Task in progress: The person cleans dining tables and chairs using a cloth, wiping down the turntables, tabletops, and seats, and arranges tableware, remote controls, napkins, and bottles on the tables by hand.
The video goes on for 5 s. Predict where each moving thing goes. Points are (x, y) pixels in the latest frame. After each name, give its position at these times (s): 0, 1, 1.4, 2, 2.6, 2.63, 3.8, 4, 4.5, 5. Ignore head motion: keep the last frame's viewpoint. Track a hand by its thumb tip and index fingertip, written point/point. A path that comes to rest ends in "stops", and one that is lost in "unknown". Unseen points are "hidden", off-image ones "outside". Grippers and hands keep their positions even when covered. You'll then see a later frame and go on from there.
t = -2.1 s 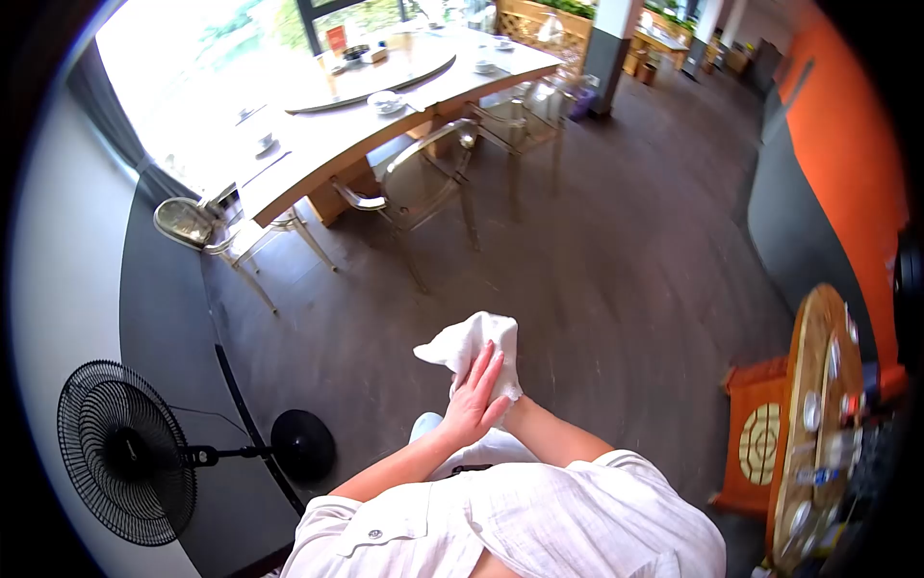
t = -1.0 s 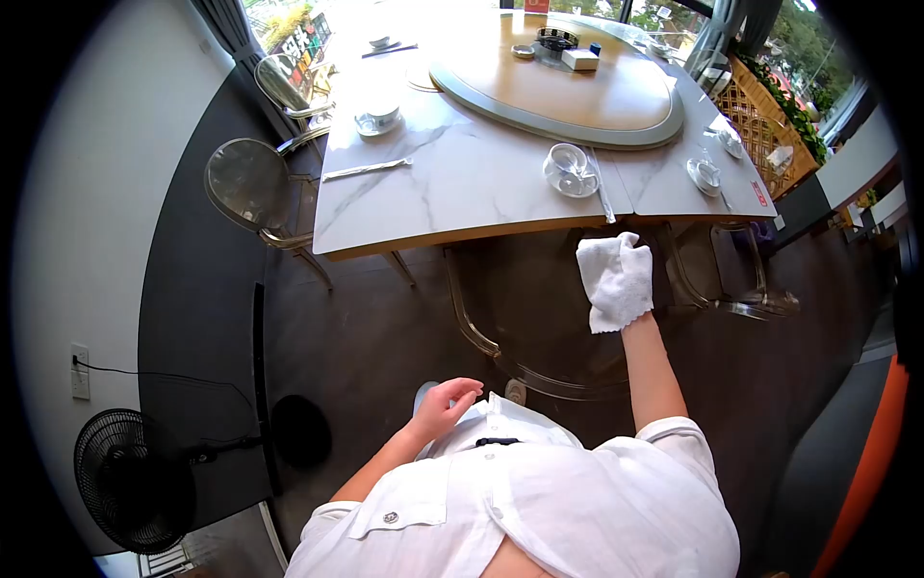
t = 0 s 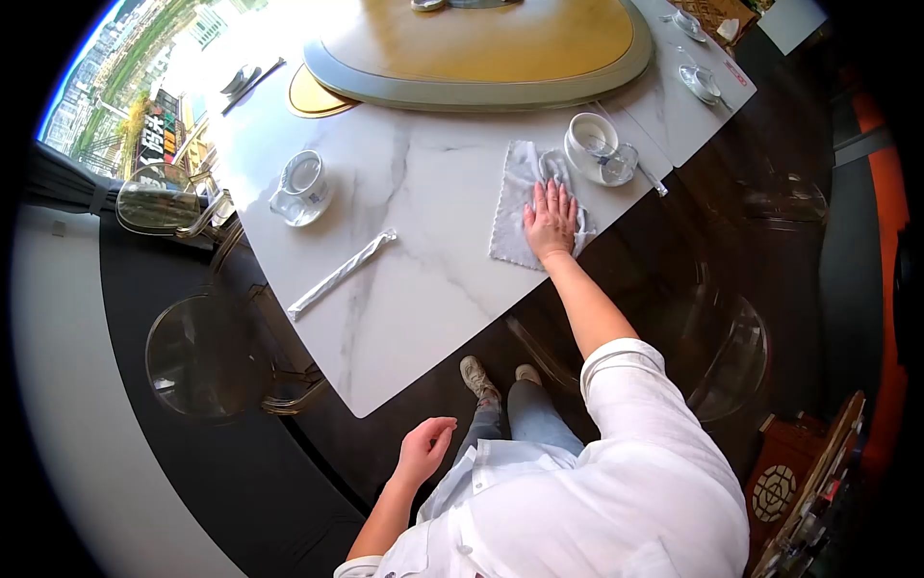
white cleaning cloth: (528, 207) (580, 183) (486, 200) (496, 170) (504, 64) (519, 63) (507, 66) (558, 55) (489, 64) (507, 69)
left hand: (449, 430)/(454, 422) (631, 213)/(637, 208) (526, 255)/(534, 245) (445, 228)/(448, 222) (469, 172)/(467, 164) (470, 166)/(468, 157) (450, 94)/(428, 76) (449, 99)/(430, 79) (480, 108)/(463, 87) (468, 95)/(447, 76)
right hand: (524, 210)/(536, 185) (556, 225)/(563, 203) (480, 214)/(479, 187) (503, 174)/(501, 165) (501, 80)/(506, 66) (511, 75)/(517, 62) (495, 85)/(500, 69) (554, 67)/(562, 57) (501, 87)/(497, 73) (499, 92)/(500, 74)

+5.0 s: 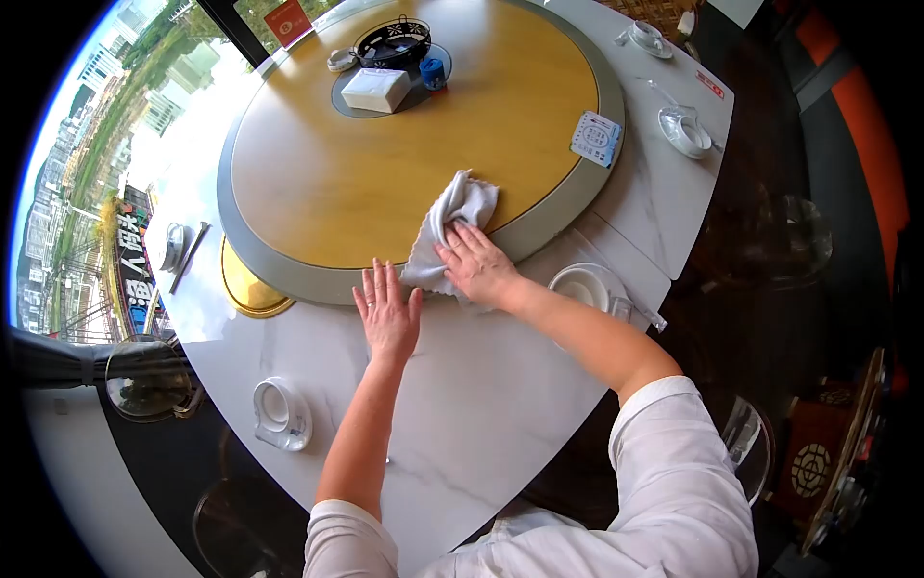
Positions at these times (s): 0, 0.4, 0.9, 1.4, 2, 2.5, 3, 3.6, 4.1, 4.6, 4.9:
white cleaning cloth: (450, 228) (554, 159) (439, 241) (508, 217) (370, 207) (529, 180) (591, 137) (383, 186) (506, 206) (549, 162) (462, 236)
left hand: (412, 292)/(379, 266) (355, 288)/(325, 275) (418, 298)/(384, 270) (437, 286)/(406, 258) (384, 291)/(358, 268) (409, 284)/(380, 258) (398, 285)/(370, 260) (374, 290)/(352, 263) (441, 292)/(413, 261) (378, 284)/(342, 270) (436, 296)/(396, 268)
right hand: (449, 268)/(444, 238) (539, 181)/(545, 155) (465, 253)/(457, 225) (504, 252)/(509, 222) (382, 244)/(375, 217) (505, 213)/(513, 196) (576, 149)/(591, 141) (405, 201)/(395, 179) (485, 250)/(489, 223) (528, 189)/(539, 178) (454, 275)/(452, 247)

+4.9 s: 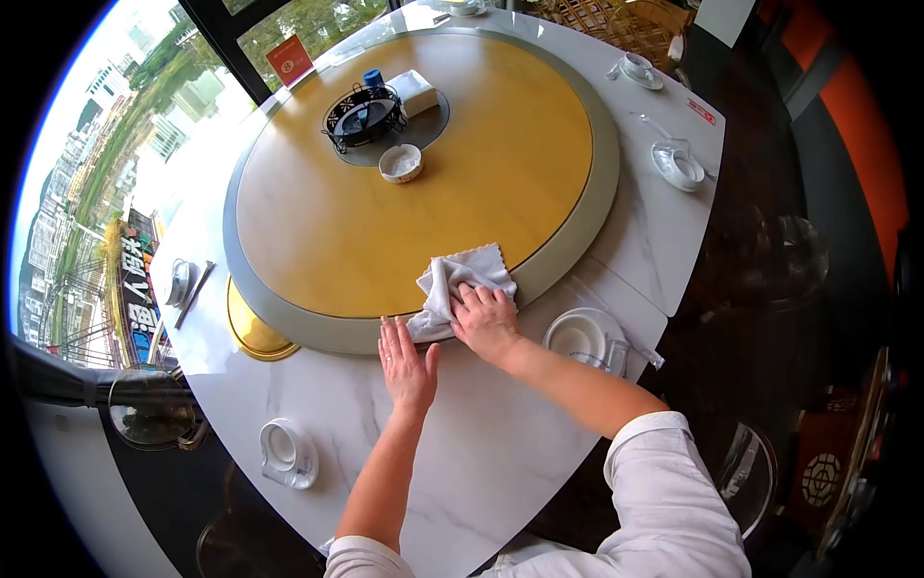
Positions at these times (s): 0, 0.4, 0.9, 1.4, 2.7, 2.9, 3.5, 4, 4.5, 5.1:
white cleaning cloth: (462, 286) (526, 236) (556, 189) (434, 180) (425, 190) (409, 250) (434, 420) (429, 555) (429, 558) (451, 528)
large yellow turntable with grey rim: (419, 185) (420, 184) (420, 185) (421, 191) (374, 199) (373, 222) stops
chopsticks in white wrapper: (374, 505) (374, 505) (374, 505) (374, 505) (374, 505) (374, 505) (374, 505) (374, 505) (374, 505) (348, 536)
left hand: (439, 345)/(400, 319) (403, 336)/(366, 314) (397, 337)/(361, 311) (344, 331)/(315, 302) (348, 328)/(328, 305) (395, 357)/(370, 332) outside outside outside (342, 535)/(339, 530)
right hand: (456, 325)/(453, 298) (510, 264)/(520, 253) (556, 208)/(567, 188) (425, 215)/(425, 191) (410, 218)/(409, 194) (405, 284)/(397, 256) (445, 448)/(422, 425) outside/(412, 560) (448, 575)/(425, 565) (451, 552)/(452, 535)

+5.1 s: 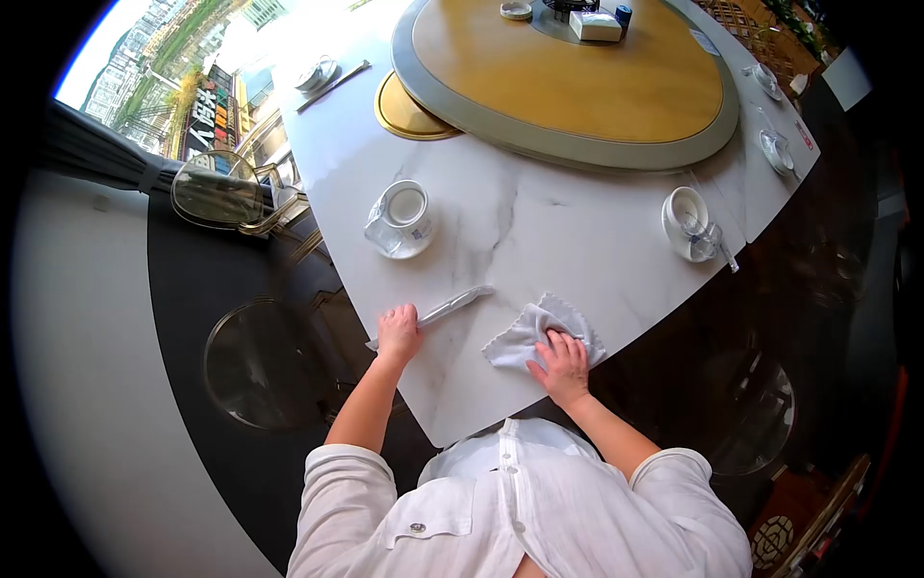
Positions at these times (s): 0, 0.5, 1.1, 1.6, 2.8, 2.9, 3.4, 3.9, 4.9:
white cleaning cloth: (543, 335) (545, 267) (466, 223) (540, 343) (429, 287) (410, 329) (486, 387) (479, 382) (422, 369)
chopsticks in white wrapper: (432, 316) (354, 231) (352, 236) (303, 271) (353, 242) (359, 237) (362, 238) (429, 279) (444, 269)
plastic-wrapped white tableware set: (400, 220) (403, 219) (397, 234) (343, 273) (396, 247) (403, 241) (402, 234) (406, 225) (406, 225)
left hand: (413, 327)/(411, 320) (371, 223)/(368, 237) (367, 228)/(369, 235) (310, 273)/(327, 277) (367, 239)/(372, 247) (376, 231)/(379, 240) (378, 229)/(373, 234) (418, 285)/(421, 268) (213, 403)/(218, 401)
right hand: (530, 365)/(541, 344) (517, 275)/(539, 251) (438, 253)/(439, 233) (514, 354)/(528, 333) (398, 315)/(404, 291) (386, 355)/(389, 331) (455, 409)/(461, 388) (452, 409)/(458, 385) (411, 390)/(404, 365)

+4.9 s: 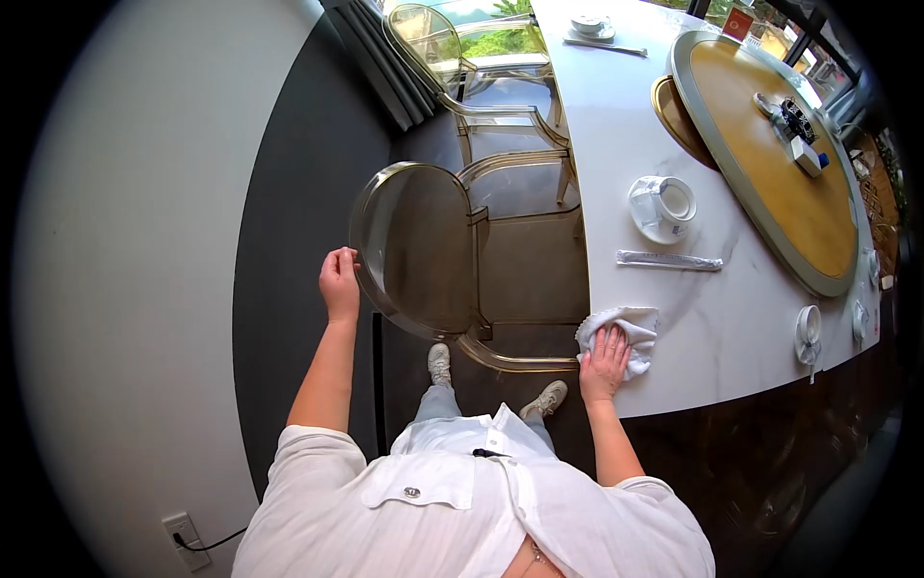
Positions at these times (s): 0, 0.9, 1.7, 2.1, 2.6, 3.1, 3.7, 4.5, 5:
white cleaning cloth: (618, 338) (602, 298) (580, 102) (682, 157) (615, 108) (645, 107) (649, 97) (658, 100) (593, 79)
chopsticks in white wrapper: (605, 48) (605, 48) (605, 48) (605, 48) (611, 52) (584, 18) (580, 12) (580, 13) (603, 48)
left hand: (342, 249)/(348, 250) (375, 157)/(378, 163) (483, 58)/(486, 60) (558, 39)/(561, 37) (578, 51)/(573, 47) (553, 25)/(550, 24) (579, 13)/(570, 23) (572, 12)/(563, 23) (573, 37)/(573, 40)
right hand: (587, 353)/(605, 327) (587, 286)/(604, 287) (560, 91)/(578, 91) (684, 141)/(697, 153) (595, 95)/(612, 91) (630, 93)/(647, 97) (638, 87)/(656, 90) (650, 85)/(666, 89) (566, 70)/(582, 65)

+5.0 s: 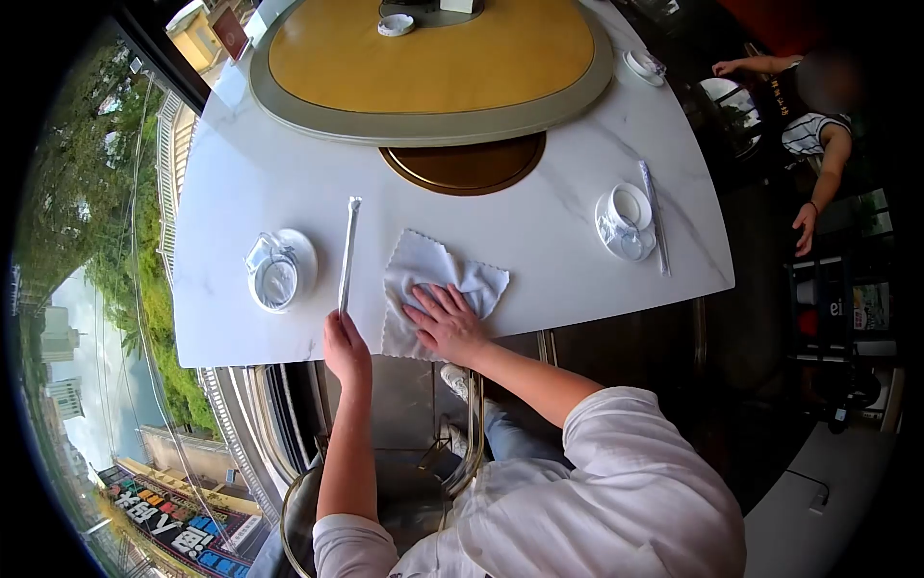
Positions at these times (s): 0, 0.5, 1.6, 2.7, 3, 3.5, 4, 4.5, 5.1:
white cleaning cloth: (437, 289) (515, 293) (499, 380) (394, 274) (423, 281) (461, 226) (456, 223) (319, 190) (306, 330)
chopsticks in white wrapper: (348, 260) (345, 258) (344, 263) (344, 263) (344, 263) (344, 263) (345, 259) (229, 297) (221, 302)
left hand: (339, 315)/(337, 314) (347, 318)/(327, 307) (414, 561)/(397, 547) (381, 468)/(367, 449) (335, 337)/(317, 328) (278, 294)/(280, 316) (337, 308)/(329, 301) (258, 303)/(269, 315) (241, 323)/(254, 327)
right hand: (419, 332)/(408, 305) (498, 308)/(494, 285) (513, 354)/(501, 343) (378, 315)/(376, 281) (428, 324)/(419, 294) (449, 254)/(452, 223) (447, 254)/(450, 222) (307, 217)/(302, 194) (311, 360)/(293, 346)

